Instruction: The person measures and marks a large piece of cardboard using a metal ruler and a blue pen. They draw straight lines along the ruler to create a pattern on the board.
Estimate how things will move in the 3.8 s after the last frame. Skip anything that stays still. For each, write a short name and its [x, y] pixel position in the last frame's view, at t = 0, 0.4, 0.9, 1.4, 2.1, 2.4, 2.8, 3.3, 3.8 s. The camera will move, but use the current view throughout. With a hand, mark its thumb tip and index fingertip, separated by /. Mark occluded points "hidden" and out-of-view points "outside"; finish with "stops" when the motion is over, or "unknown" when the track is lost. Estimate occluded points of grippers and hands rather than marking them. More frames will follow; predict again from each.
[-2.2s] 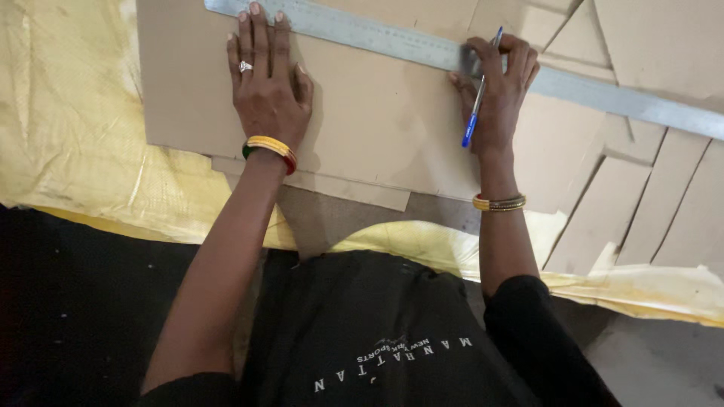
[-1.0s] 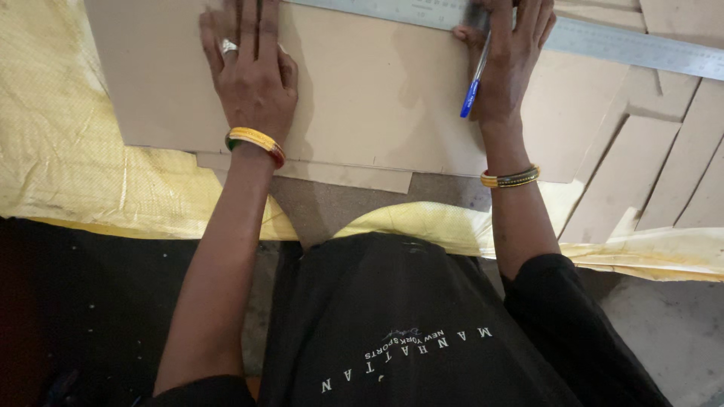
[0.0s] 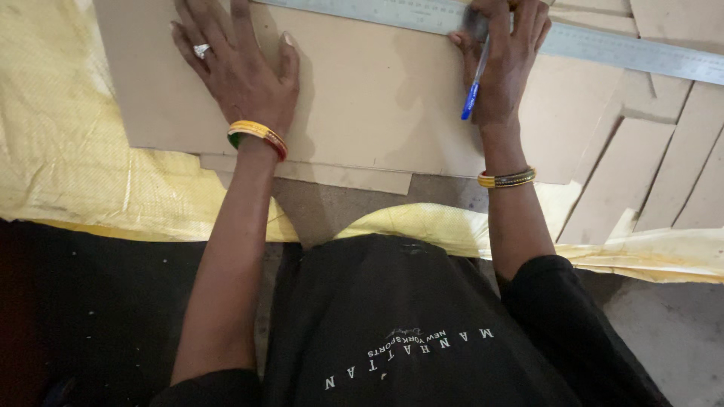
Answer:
left hand: [286, 37]/outside [284, 42]/outside [284, 42]/outside [284, 44]/[257, 2] [289, 42]/[260, 6] [287, 41]/[259, 1] [288, 44]/[265, 8] [278, 51]/[263, 4] [274, 51]/[263, 4]
right hand: [449, 37]/[476, 13] [461, 35]/[478, 11] [455, 38]/[482, 4] [466, 37]/[493, 10] [466, 35]/outside [466, 35]/[493, 5] [466, 36]/outside [469, 35]/[493, 5] [465, 32]/outside

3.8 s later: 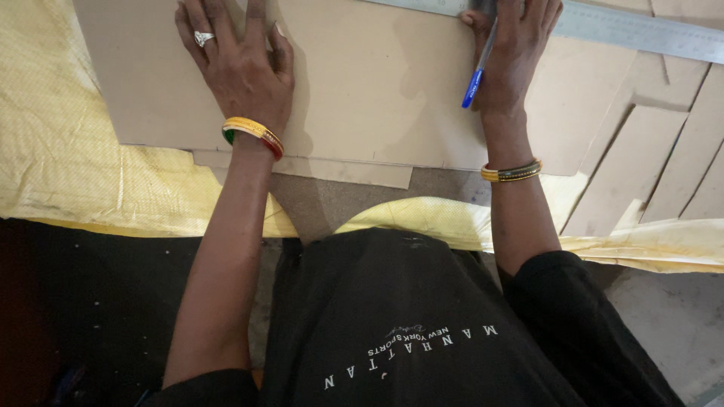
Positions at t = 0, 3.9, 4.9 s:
long metal ruler: [520, 12] outside outside
blue ballpoint pen: [484, 54] outside outside
left hand: [268, 38]/outside [334, 35]/outside [332, 39]/outside
right hand: [468, 14]/outside outside outside

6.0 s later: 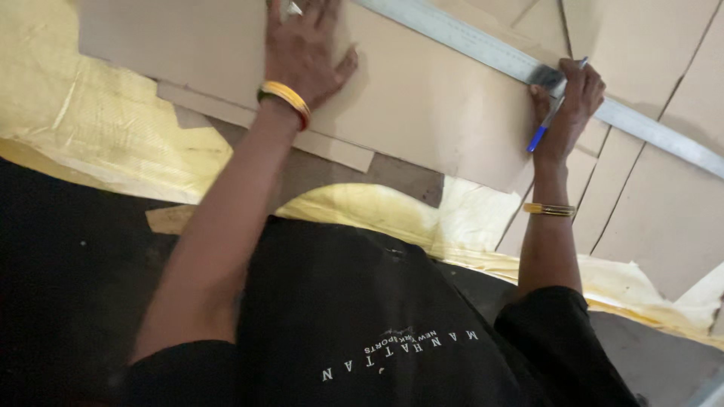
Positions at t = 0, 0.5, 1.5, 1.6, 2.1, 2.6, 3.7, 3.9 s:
long metal ruler: [526, 68] [557, 85] [554, 98] stops
blue ballpoint pen: [557, 106] [543, 108] [543, 127] [543, 127] [533, 128] [532, 126] [576, 87] [584, 80]
left hand: [352, 47]/outside [371, 63]/[378, 1] [355, 79]/[369, 22] [355, 78]/[368, 21] [342, 82]/[358, 26] [342, 81]/[358, 24] [341, 91]/[352, 42] [340, 93]/[351, 52]
right hand: [529, 86]/[557, 65] [536, 94]/[552, 69] [527, 107]/[545, 89] [529, 106]/[546, 87] [519, 108]/[542, 91] [521, 105]/[543, 86] unknown

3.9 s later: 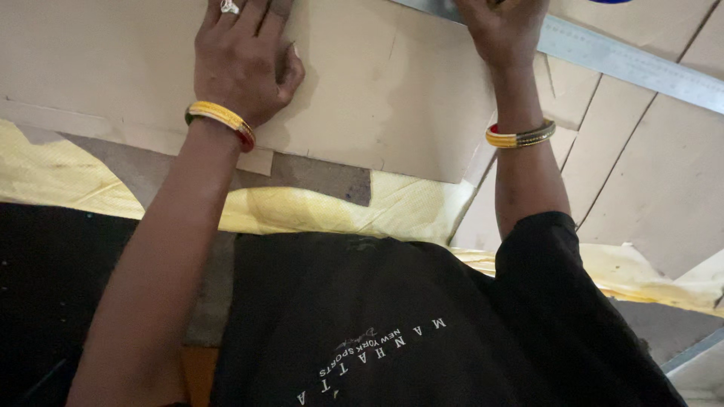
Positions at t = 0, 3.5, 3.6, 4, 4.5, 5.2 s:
long metal ruler: [547, 37] [530, 7] [551, 15] [564, 21] [532, 46] [500, 54]
blue ballpoint pen: [600, 1] hidden outside [556, 48] [535, 66] [501, 71]
large rectangular cardboard sheet: [232, 54] [232, 54] [232, 54] outside [140, 69] outside
left hand: [280, 53]/outside [326, 30]/[322, 7] [322, 32]/outside outside outside [292, 60]/[290, 55]

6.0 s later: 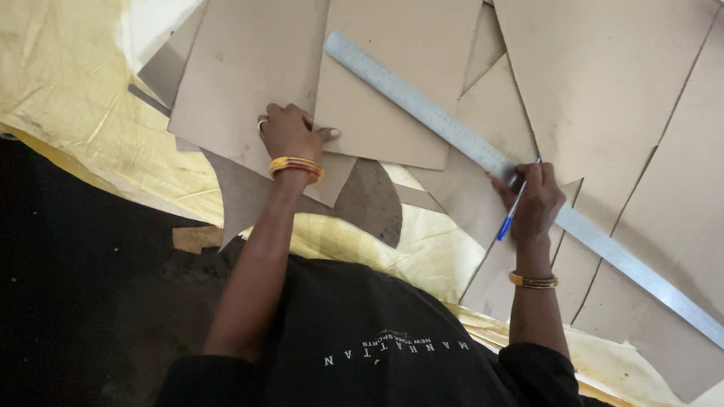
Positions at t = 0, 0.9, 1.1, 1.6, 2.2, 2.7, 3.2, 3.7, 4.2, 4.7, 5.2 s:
long metal ruler: [520, 184] [455, 199] [449, 200] [433, 198] [426, 212] [422, 216] [421, 221] [420, 226] stops
blue ballpoint pen: [518, 200] [451, 213] [450, 216] [441, 217] [435, 234] [433, 241] [431, 246] [429, 251] stops
large rectangular cardboard sheet: [402, 51] [307, 79] stops
left hand: [334, 133]/[300, 123] [268, 129]/[264, 101] [265, 130]/[257, 104] [248, 138]/[244, 106] [229, 153]/[227, 116] [226, 152]/[224, 117] [226, 152]/[223, 118] [223, 153]/[220, 117] stops
right hand: [490, 177]/[518, 174] [424, 197]/[448, 185] [419, 201]/[445, 187] [410, 202]/[437, 189] [401, 216]/[432, 205] [404, 223]/[427, 209] [405, 228]/[424, 217] [407, 233]/[421, 222] stops

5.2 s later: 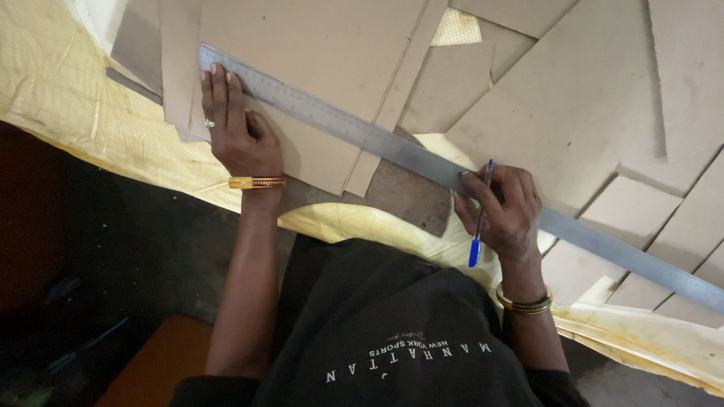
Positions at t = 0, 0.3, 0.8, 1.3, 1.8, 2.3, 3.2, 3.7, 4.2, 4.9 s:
long metal ruler: [466, 181] [466, 184] [468, 185] [471, 179] [472, 179] [479, 175] [476, 134] [503, 132] [498, 128] [486, 144]
blue ballpoint pen: [482, 213] [479, 214] [479, 213] [485, 213] [486, 214] [493, 208] outside [468, 43] [462, 69] [456, 85]
left hand: [240, 113]/[231, 71] [239, 114]/[229, 74] [241, 114]/[231, 72] [252, 101]/[238, 67] [254, 97]/[237, 66] [334, 106]/[242, 66] [414, 79]/[323, 39] [405, 71]/[311, 26] [407, 65]/[317, 22] [378, 87]/[327, 56]
right hand: [455, 193]/[468, 177] [454, 190]/[467, 180] [455, 191]/[468, 180] [462, 187]/[474, 178] [458, 187]/[475, 180] [466, 185]/[478, 173] outside [420, 58]/[427, 51] [420, 58]/[422, 53] [405, 69]/[411, 67]

